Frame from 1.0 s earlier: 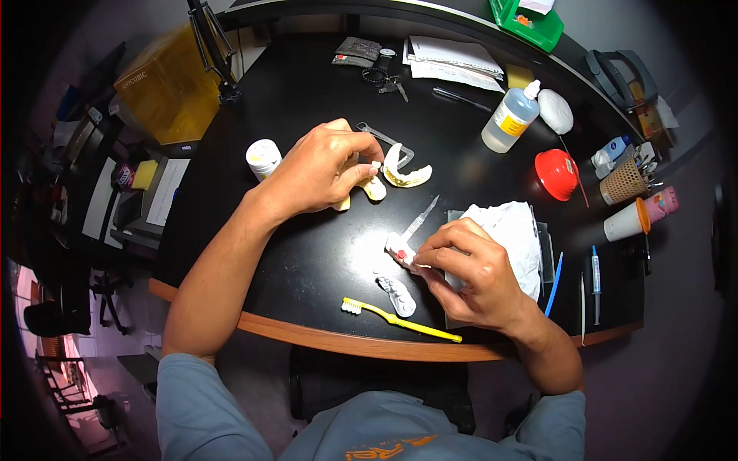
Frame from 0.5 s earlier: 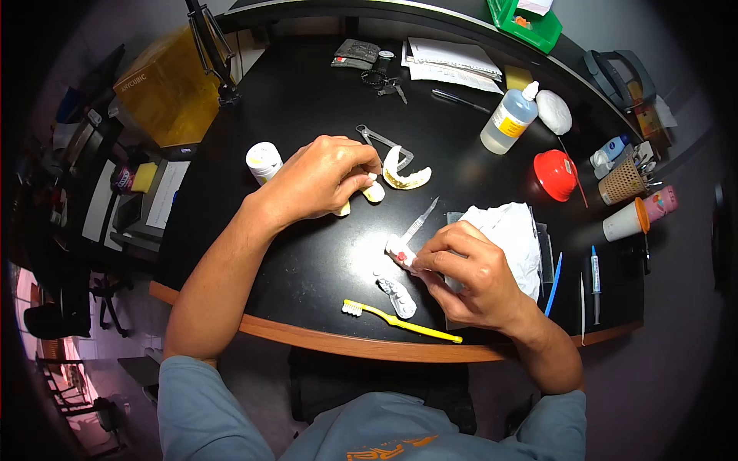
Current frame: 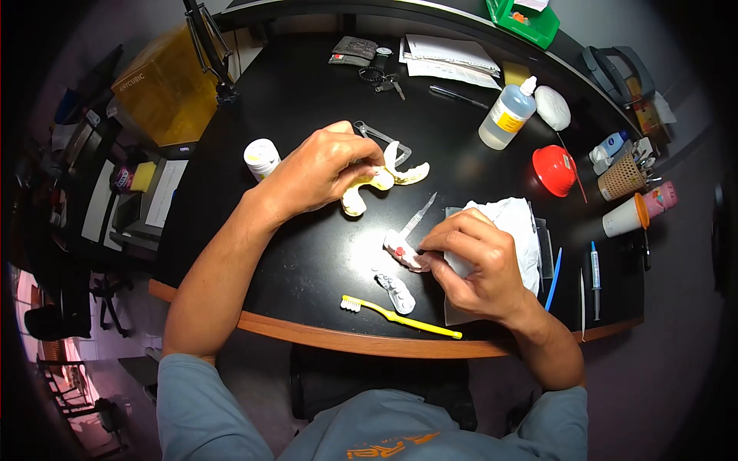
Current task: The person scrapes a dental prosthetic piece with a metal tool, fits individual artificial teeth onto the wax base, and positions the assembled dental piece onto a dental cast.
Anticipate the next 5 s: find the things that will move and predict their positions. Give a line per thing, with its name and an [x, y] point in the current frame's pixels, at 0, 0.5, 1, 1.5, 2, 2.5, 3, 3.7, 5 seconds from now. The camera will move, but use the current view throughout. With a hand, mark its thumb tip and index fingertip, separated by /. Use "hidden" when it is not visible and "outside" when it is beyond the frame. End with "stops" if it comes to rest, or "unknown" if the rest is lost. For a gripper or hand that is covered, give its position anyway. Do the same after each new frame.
pale yellow plaster dental cast: [363, 186] [425, 232] [457, 228] [463, 214] [459, 215] stops
small white artificial tooth: [389, 181] [414, 193] [445, 210] [445, 222] stops
left hand: [377, 172]/[379, 163] [424, 215]/[437, 200] [434, 220]/[441, 200] [433, 235]/[442, 220] [432, 228]/[441, 220] [432, 233]/[437, 224] [433, 226]/[438, 225] [437, 225]/[442, 221] [433, 236]/[433, 234]
right hand: [434, 257]/[432, 250] [475, 215]/[426, 199] [456, 263]/[447, 187] [434, 263]/[467, 182] [432, 256]/[463, 182] [429, 258]/[461, 185] [433, 253]/[456, 185] [435, 252]/[461, 183] [431, 259]/[460, 186]

